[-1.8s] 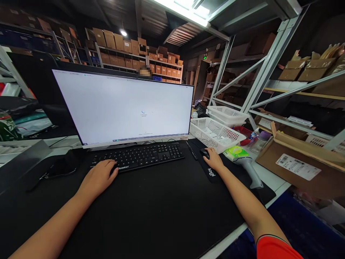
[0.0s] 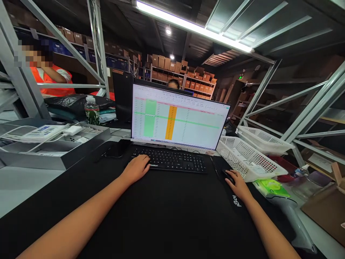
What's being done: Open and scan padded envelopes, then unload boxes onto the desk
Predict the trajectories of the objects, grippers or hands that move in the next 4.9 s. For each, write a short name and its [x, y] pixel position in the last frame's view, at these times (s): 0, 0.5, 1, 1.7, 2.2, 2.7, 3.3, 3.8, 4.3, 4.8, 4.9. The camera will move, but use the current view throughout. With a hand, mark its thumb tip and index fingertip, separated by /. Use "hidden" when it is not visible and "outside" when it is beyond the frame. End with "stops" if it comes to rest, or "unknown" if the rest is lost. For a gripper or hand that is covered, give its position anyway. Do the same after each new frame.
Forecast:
right hand: [227, 178]/[225, 171] [227, 178]/[227, 169] [227, 179]/[228, 169] [230, 179]/[229, 170] [230, 178]/[229, 171] [232, 176]/[231, 169] [198, 162]/[199, 159] [197, 162]/[198, 158] [200, 163]/[198, 162] [209, 162]/[208, 159] [217, 163]/[216, 161]

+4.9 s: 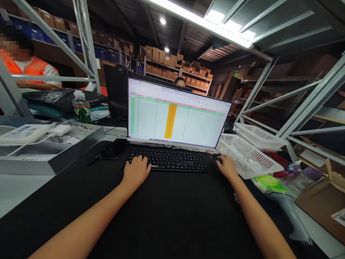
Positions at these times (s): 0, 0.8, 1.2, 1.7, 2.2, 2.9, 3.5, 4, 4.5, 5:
left hand: [149, 164]/[145, 162] [149, 164]/[145, 161] [148, 164]/[146, 162] [149, 164]/[146, 162] [149, 164]/[146, 162] [127, 160]/[127, 157] [129, 158]/[126, 162] [129, 163]/[129, 162] [131, 164]/[135, 161] [150, 166]/[144, 156]
right hand: [217, 161]/[216, 159] [227, 175]/[226, 168] [228, 176]/[226, 168] [227, 175]/[225, 169] [227, 175]/[225, 168] [227, 175]/[226, 168] [222, 172]/[222, 163] [191, 172]/[189, 168] [193, 173]/[191, 167] [194, 173]/[191, 167]

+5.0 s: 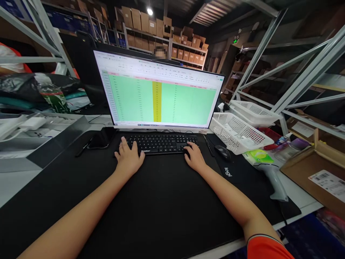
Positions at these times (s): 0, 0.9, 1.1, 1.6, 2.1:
right hand: [186, 154]/[183, 149] [221, 151]/[222, 147] [218, 154]/[218, 146] [220, 152]/[221, 147] [220, 152]/[221, 145]

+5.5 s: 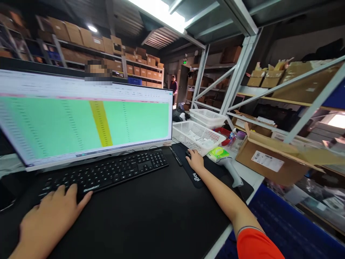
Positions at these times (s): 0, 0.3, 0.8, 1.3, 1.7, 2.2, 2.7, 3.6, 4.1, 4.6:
left hand: [84, 192]/[75, 192] [87, 193]/[73, 188] [86, 193]/[72, 187] [85, 194]/[72, 189] [87, 194]/[72, 188] [87, 192]/[74, 189] [83, 192]/[87, 184] [80, 190]/[79, 184] [80, 190]/[79, 184] [65, 192]/[66, 188]
right hand: [187, 157]/[188, 150] [186, 158]/[186, 152] [186, 159]/[185, 153] [186, 158]/[186, 153] [186, 158]/[185, 153] [186, 158]/[187, 152] [118, 181]/[110, 175] [95, 185]/[98, 178] [105, 181]/[109, 171] [184, 158]/[183, 151]

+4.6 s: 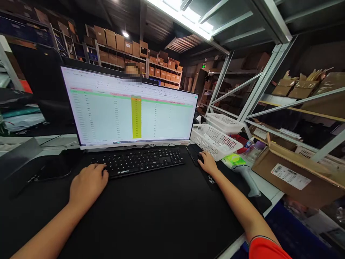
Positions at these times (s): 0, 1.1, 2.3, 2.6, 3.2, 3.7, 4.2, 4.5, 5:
left hand: [108, 169]/[106, 167] [114, 172]/[108, 171] [118, 173]/[109, 174] stops

